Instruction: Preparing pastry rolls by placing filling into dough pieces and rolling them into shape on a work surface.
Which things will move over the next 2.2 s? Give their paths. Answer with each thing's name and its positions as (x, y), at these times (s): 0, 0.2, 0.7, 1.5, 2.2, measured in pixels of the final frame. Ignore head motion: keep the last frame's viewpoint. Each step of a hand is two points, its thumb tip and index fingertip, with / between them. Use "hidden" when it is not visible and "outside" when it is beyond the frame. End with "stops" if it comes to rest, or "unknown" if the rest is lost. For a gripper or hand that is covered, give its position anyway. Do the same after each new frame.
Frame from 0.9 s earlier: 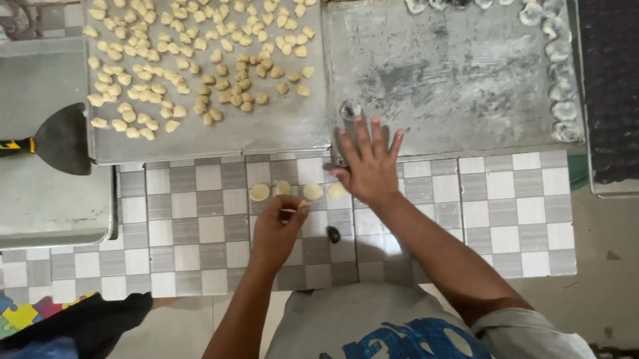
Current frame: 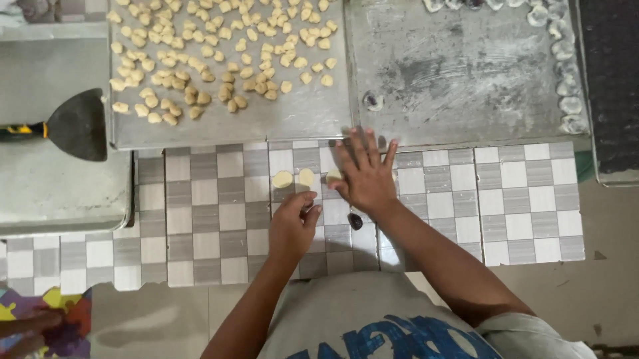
dark filling ball: (355, 220) (355, 220) (367, 203) stops
left hand: (319, 208)/(315, 197) (350, 224)/(349, 208) (366, 211)/(362, 195) (140, 116)/(140, 106) (305, 193)/(309, 185)
right hand: (326, 183)/(335, 140) (368, 160)/(381, 121) (422, 166)/(432, 144) (420, 191)/(431, 172) (394, 214)/(405, 193)

